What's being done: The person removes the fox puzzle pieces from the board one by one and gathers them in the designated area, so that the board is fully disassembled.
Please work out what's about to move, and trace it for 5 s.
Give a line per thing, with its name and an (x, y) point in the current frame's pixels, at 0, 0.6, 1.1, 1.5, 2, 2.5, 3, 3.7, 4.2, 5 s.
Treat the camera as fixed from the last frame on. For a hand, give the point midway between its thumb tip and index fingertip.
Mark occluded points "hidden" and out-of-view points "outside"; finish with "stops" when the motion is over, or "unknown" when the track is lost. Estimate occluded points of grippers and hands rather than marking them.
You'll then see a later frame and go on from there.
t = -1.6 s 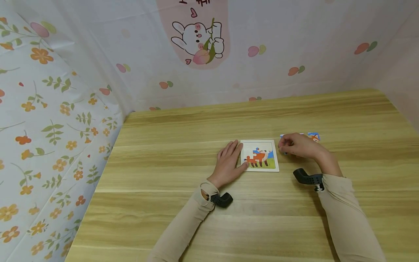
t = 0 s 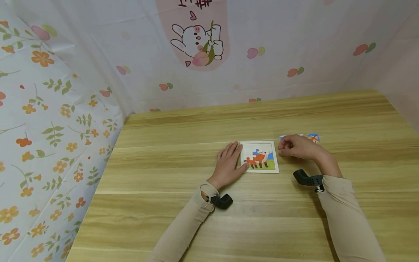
right hand: (284, 152) (283, 151) (278, 147) (269, 150) (264, 153) stops

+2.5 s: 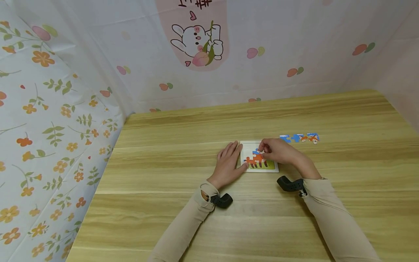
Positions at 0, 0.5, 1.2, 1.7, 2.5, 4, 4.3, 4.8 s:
blue and orange fox-back puzzle piece: (258, 155) (258, 155) (258, 155) (258, 155) (258, 155) (257, 155) (261, 152) (274, 149)
right hand: (264, 154) (264, 154) (264, 156) (263, 156) (265, 156) (263, 156) (267, 155) (280, 150)

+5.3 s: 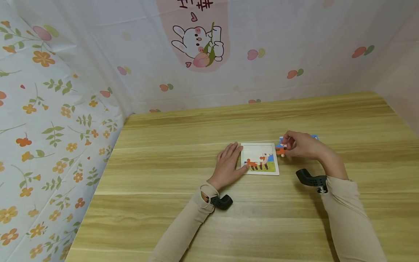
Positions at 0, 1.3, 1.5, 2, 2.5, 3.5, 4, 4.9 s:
blue and orange fox-back puzzle piece: (281, 150) (279, 151) (279, 151) (279, 151) (279, 151) (288, 148) (296, 150) (302, 151)
right hand: (287, 150) (285, 153) (286, 152) (283, 153) (283, 151) (290, 148) (299, 150) (305, 152)

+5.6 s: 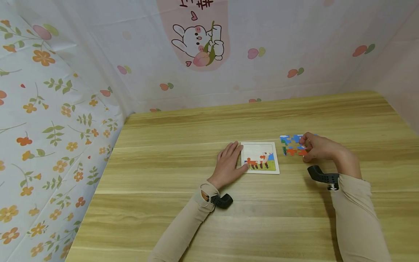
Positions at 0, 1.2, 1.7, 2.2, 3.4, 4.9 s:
white and blue fox-chest puzzle piece: (268, 156) (268, 156) (268, 156) (268, 157) (268, 156) (276, 146)
right hand: (305, 153) (298, 145) (280, 151) (270, 158) (268, 158) (280, 144)

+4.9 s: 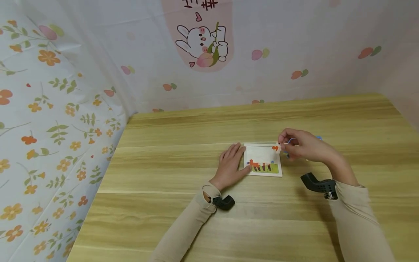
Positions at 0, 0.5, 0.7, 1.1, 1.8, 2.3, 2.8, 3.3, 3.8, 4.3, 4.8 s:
white and blue fox-chest puzzle piece: (280, 148) (296, 149) (303, 149) (315, 151) (322, 151) stops
right hand: (284, 146) (301, 146) (307, 146) (320, 146) (327, 146) (329, 149) (328, 150) (328, 149) (319, 147) (311, 147) (278, 154)

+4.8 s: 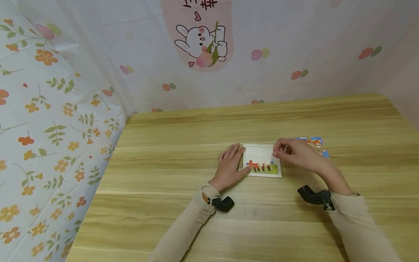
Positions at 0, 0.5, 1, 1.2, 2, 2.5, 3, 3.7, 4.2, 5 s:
right hand: (278, 155) (256, 167) stops

